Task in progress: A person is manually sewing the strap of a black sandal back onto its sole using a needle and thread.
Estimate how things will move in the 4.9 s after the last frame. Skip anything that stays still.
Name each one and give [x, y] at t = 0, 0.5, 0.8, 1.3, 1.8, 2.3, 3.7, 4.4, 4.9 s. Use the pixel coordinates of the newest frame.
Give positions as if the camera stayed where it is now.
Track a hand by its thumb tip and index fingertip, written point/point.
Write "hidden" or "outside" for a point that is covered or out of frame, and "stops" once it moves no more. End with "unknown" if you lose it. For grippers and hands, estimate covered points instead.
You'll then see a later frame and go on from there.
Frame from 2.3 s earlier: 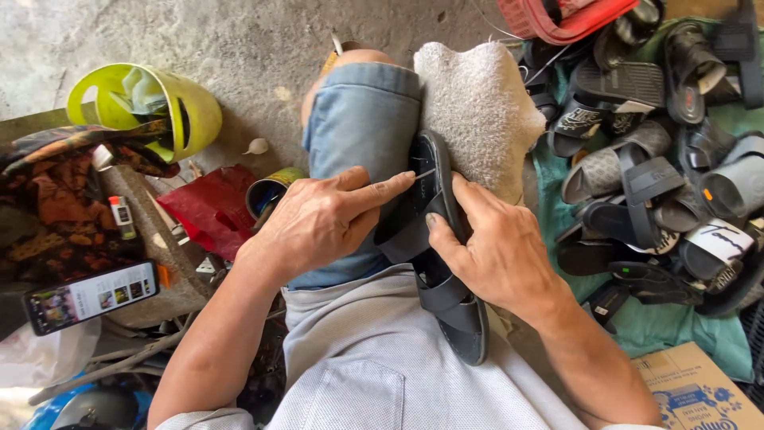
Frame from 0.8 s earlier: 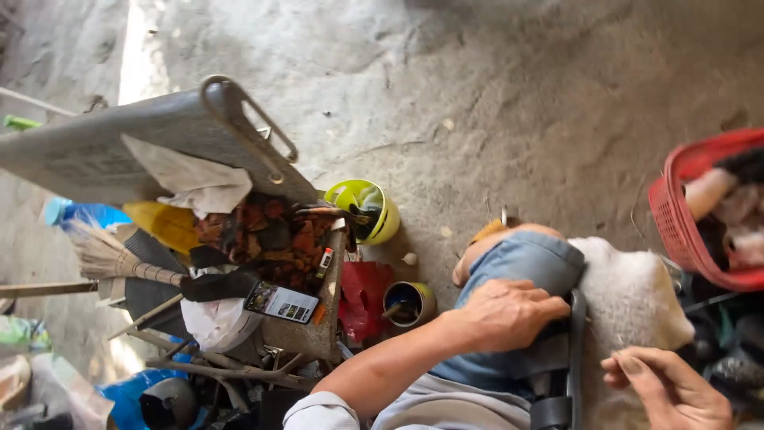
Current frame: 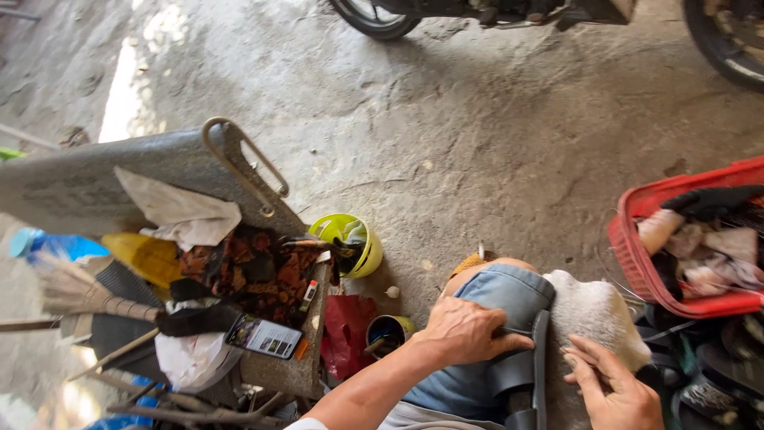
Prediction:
black strapped sandal: [523, 388] [541, 412] [541, 412] [538, 407] [524, 396] [510, 371] [556, 424] [562, 423] [555, 418]
sewing awl needle: hidden [500, 327] [519, 308] [529, 341] [530, 334] hidden [568, 346] [580, 359] [567, 351]
left hand: [523, 344]/[481, 336] [502, 339]/[474, 339] [518, 321]/[508, 333] [532, 340]/[502, 344] [528, 346]/[526, 345] [461, 316]/[452, 317] [530, 354]/[555, 341] [532, 361]/[574, 358] [515, 349]/[560, 350]
right hand: [575, 371]/[575, 344] [589, 415]/[577, 402] outside [550, 391]/[568, 386] [540, 383]/[555, 379] [687, 407]/[658, 399] outside/[581, 397] [596, 429]/[587, 398] [580, 415]/[588, 380]

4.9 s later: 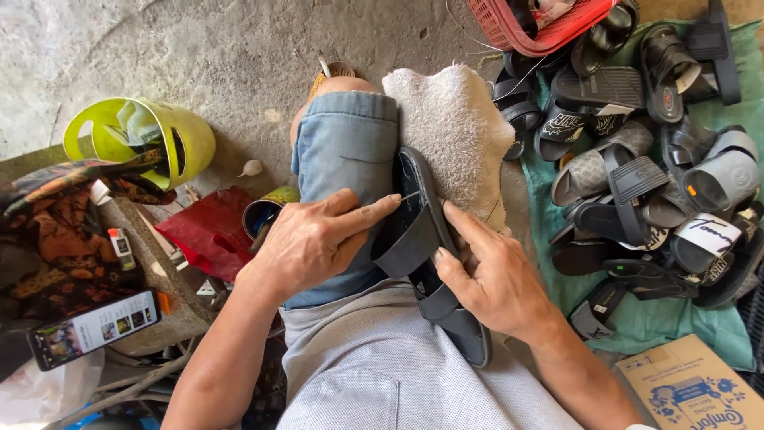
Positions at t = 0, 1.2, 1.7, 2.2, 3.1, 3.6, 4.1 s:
black strapped sandal: [430, 257] [410, 258] [410, 261] [409, 262] [390, 264] [421, 262] [427, 257]
sewing awl needle: [408, 196] [398, 195] [403, 195] [425, 191] [318, 217] [351, 211] [383, 221]
left hand: [359, 226]/[400, 201] [361, 208]/[394, 191] [372, 204]/[395, 193] [378, 202]/[400, 193] [343, 227]/[290, 236] [362, 222]/[348, 247] [391, 216]/[366, 232]
right hand: [442, 257]/[439, 210] [474, 190]/[478, 173] [465, 227]/[450, 225] [447, 219]/[432, 208] [444, 209]/[433, 184] [495, 264]/[470, 271] [428, 265]/[439, 219]

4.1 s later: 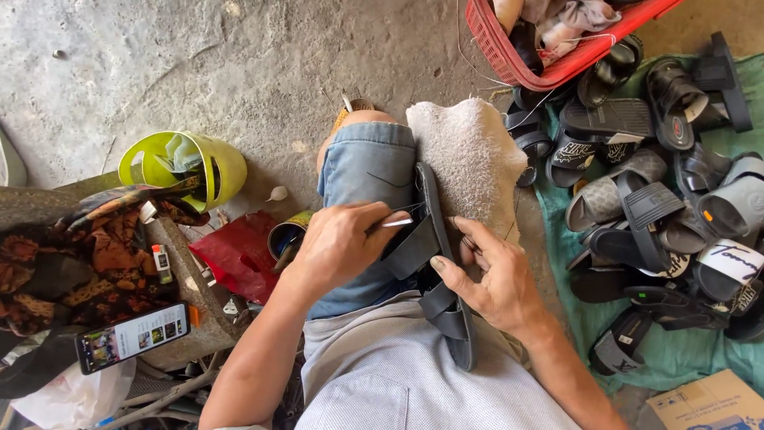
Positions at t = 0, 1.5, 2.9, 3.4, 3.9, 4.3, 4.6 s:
black strapped sandal: [437, 263] [430, 261] [520, 226] [533, 228] [533, 233] [515, 257] [434, 263]
sewing awl needle: [395, 223] [400, 220] [436, 224] [448, 210] [456, 201] [442, 201] hidden
left hand: [402, 218]/[380, 234] [400, 216]/[409, 200] [414, 230]/[425, 195] [411, 240]/[437, 217] [417, 232]/[448, 206] [396, 230]/[436, 204] [373, 229]/[407, 204]
right hand: [435, 264]/[448, 224] [464, 247]/[460, 230] [540, 263]/[548, 230] [550, 263]/[575, 231] [544, 268]/[577, 236] [499, 301]/[492, 296] [430, 292]/[446, 245]

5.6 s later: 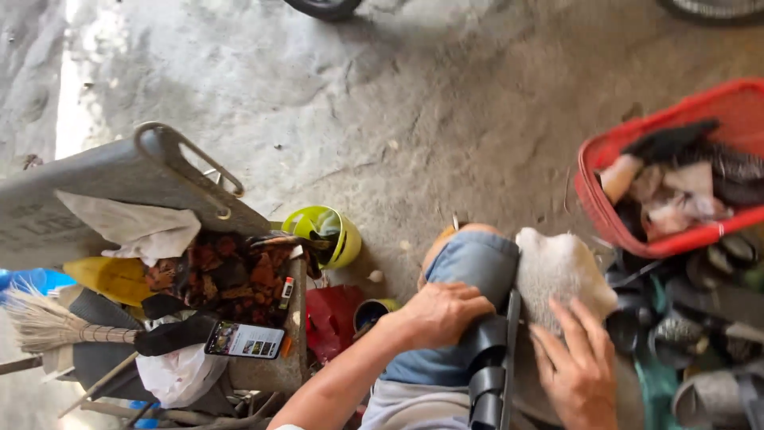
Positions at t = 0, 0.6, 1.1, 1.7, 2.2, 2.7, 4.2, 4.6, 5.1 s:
black strapped sandal: [495, 370] [490, 360] [491, 356] [496, 355] [488, 357] [520, 378] [528, 365] stops
sewing awl needle: hidden hidden hidden [482, 318] [426, 324] [496, 338] [480, 324] [481, 322] [523, 330]
left hand: [467, 322]/[488, 309] [469, 326]/[491, 317] [467, 322]/[490, 313] [477, 320]/[457, 320] [438, 324]/[407, 334] [484, 339]/[491, 329] [484, 341]/[479, 344] [493, 325]/[499, 301] [505, 330]/[514, 322]
right hand: [537, 340]/[533, 323] [533, 336]/[526, 317] [534, 345]/[530, 310] [546, 345]/[531, 320] [531, 355]/[518, 332] [580, 381]/[579, 368] [584, 373]/[584, 393] outside [545, 413]/[572, 374]

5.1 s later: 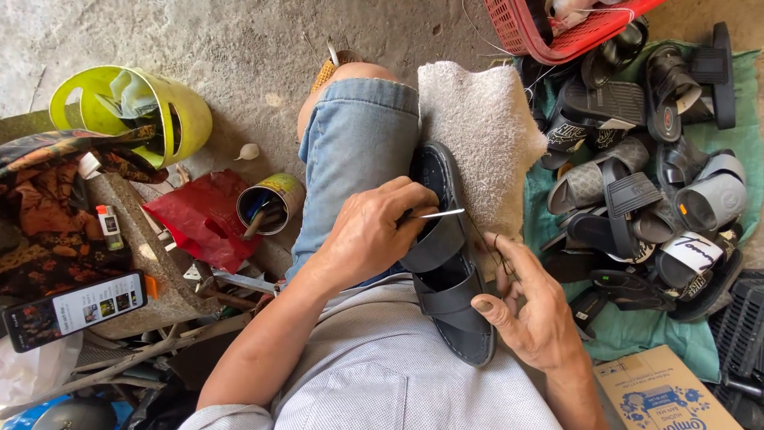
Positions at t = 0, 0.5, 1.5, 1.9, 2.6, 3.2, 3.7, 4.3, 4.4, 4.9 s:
black strapped sandal: [449, 256] [451, 258] [507, 232] [511, 236] [517, 258] [445, 268] [415, 267] [426, 274] [431, 273] [455, 261]
sewing awl needle: [441, 214] [456, 210] [452, 203] [475, 204] hidden hidden [434, 201] [446, 204] [448, 205] [401, 211]
left hand: [420, 218]/[430, 207] [438, 220]/[436, 214] [410, 231]/[436, 200] [434, 233]/[466, 211] [413, 224]/[453, 197] [396, 224]/[421, 208] [364, 227]/[419, 195] [378, 219]/[423, 202] [385, 216]/[425, 204] [421, 209]/[437, 207]
right hand: [473, 299]/[490, 239] [477, 305]/[487, 293] [591, 268]/[577, 241] [592, 270]/[572, 241] [482, 304]/[533, 241] [438, 318]/[468, 249] [603, 230]/[607, 222] [470, 223]/[464, 218] [487, 249]/[475, 251] [471, 213]/[463, 191]

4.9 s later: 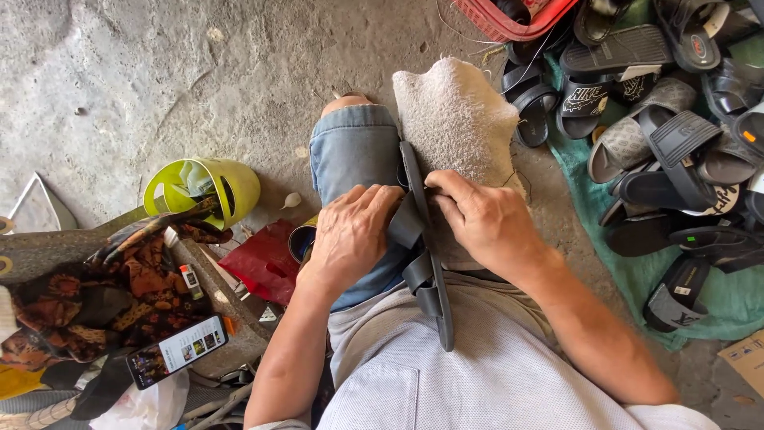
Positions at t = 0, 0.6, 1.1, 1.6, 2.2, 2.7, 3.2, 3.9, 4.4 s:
black strapped sandal: [423, 245] [413, 255] [420, 248] [436, 246] [435, 249] [431, 251] [428, 254] [432, 253] [412, 261]
sewing awl needle: [381, 213] [346, 230] [367, 206] [357, 219] [412, 215] [405, 221] [400, 215] [411, 226] [377, 199]
left hand: [384, 205]/[400, 200] [361, 234]/[330, 248] [372, 220]/[369, 235] [363, 229]/[362, 244] [395, 222]/[399, 197] [397, 223]/[383, 234] [394, 210]/[398, 204] [389, 213]/[387, 214] [387, 212]/[392, 195]
right hand: [443, 199]/[425, 180] [446, 200]/[430, 185] [470, 267]/[456, 270] [449, 263]/[459, 213] [475, 244]/[461, 218] [475, 245]/[461, 220] [474, 245]/[462, 220] [473, 247]/[461, 217] [466, 263]/[413, 232]

